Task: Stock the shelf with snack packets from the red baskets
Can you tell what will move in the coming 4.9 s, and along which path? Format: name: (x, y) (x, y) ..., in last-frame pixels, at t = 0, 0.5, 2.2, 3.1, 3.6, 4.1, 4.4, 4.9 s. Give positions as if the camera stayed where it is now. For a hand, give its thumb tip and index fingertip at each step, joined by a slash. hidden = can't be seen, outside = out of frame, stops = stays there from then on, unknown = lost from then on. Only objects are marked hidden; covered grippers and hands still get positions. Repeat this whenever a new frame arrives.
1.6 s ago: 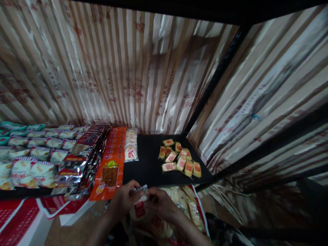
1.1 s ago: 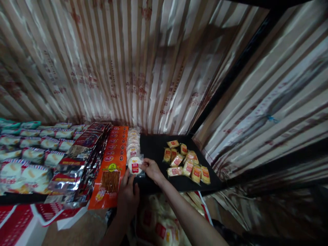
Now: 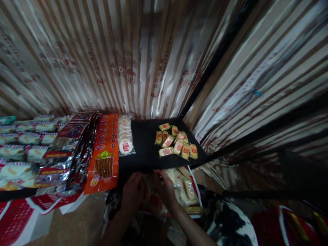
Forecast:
round white rice cracker packet: hidden hidden (139, 192) (127, 151) stops
left hand: (139, 179)/(145, 176) (156, 190)/(156, 179) unknown
right hand: (156, 175)/(153, 173) (170, 189)/(167, 181) (144, 191)/(137, 191) (132, 152)/(133, 147) (148, 160)/(146, 156) (171, 184)/(166, 180) (162, 186)/(156, 185) (161, 184)/(159, 180)

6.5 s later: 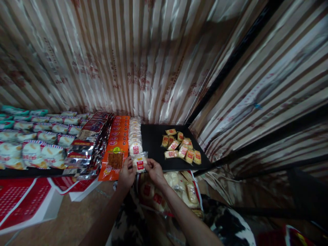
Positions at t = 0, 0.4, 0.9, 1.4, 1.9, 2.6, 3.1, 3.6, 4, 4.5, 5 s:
round white rice cracker packet: (140, 163) (137, 155) (136, 154) (136, 154) (136, 154) (136, 154) (136, 154) (136, 154) (136, 154) (136, 154) hidden
round white rice cracker packet: hidden hidden hidden hidden hidden hidden (164, 200) (171, 196) (152, 183) (138, 165) (138, 159)
left hand: (135, 164)/(132, 157) (133, 159)/(130, 150) (135, 160)/(133, 152) (135, 160)/(134, 151) (145, 183)/(151, 179) (157, 212)/(159, 198) (158, 205)/(162, 198) (171, 208)/(171, 196) (153, 188)/(146, 176) (135, 168)/(131, 161) (137, 171)/(137, 164)
right hand: (144, 164)/(143, 163) (142, 157)/(142, 155) (142, 156)/(143, 153) (140, 155)/(142, 151) (163, 178)/(160, 174) (165, 202)/(161, 196) (170, 199)/(169, 193) (175, 196)/(174, 189) (158, 181)/(155, 173) (142, 167)/(142, 165) (143, 160)/(143, 158)

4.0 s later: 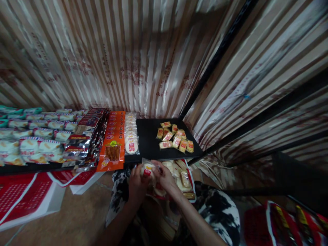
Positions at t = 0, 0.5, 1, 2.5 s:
round white rice cracker packet: (148, 171) (134, 156) (134, 151) (132, 149)
left hand: (148, 174)/(142, 165) (131, 158)/(127, 152) (133, 161)/(133, 155) (146, 188)/(147, 176)
right hand: (152, 168)/(150, 162) (138, 157)/(138, 156) (139, 151)/(139, 150) (150, 178)/(149, 175)

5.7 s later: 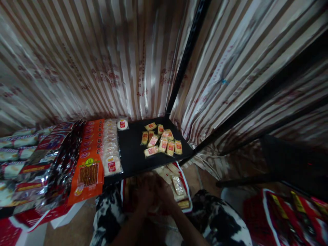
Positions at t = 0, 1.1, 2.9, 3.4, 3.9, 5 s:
round white rice cracker packet: hidden (147, 183) (123, 127) stops
right hand: (155, 182)/(153, 174) (153, 183)/(153, 171) (127, 127)/(127, 124) (127, 126)/(127, 123) (130, 127)/(130, 124) (160, 181)/(158, 174)

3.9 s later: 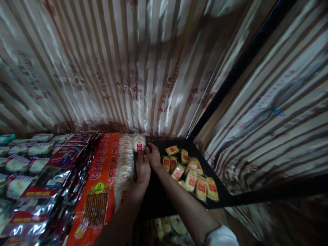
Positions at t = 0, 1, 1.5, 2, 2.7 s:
left hand: (145, 156)/(145, 152) (180, 244)/(176, 222) (178, 245)/(179, 226) outside/(179, 233) outside
right hand: (148, 149)/(149, 144) (187, 240)/(181, 223) (187, 235)/(184, 222) (186, 245)/(181, 231) outside

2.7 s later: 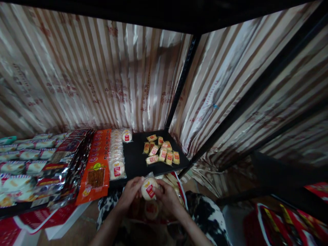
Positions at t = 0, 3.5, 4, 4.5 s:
round white rice cracker packet: (150, 189) (127, 139) stops
round white rice cracker packet: hidden (154, 204) (153, 203) (145, 202)
left hand: (144, 178)/(146, 185) (155, 221)/(155, 205) (149, 211)/(149, 201) unknown
right hand: (153, 188)/(150, 184) (169, 193)/(170, 185) (169, 193)/(168, 187) (150, 203)/(147, 194)

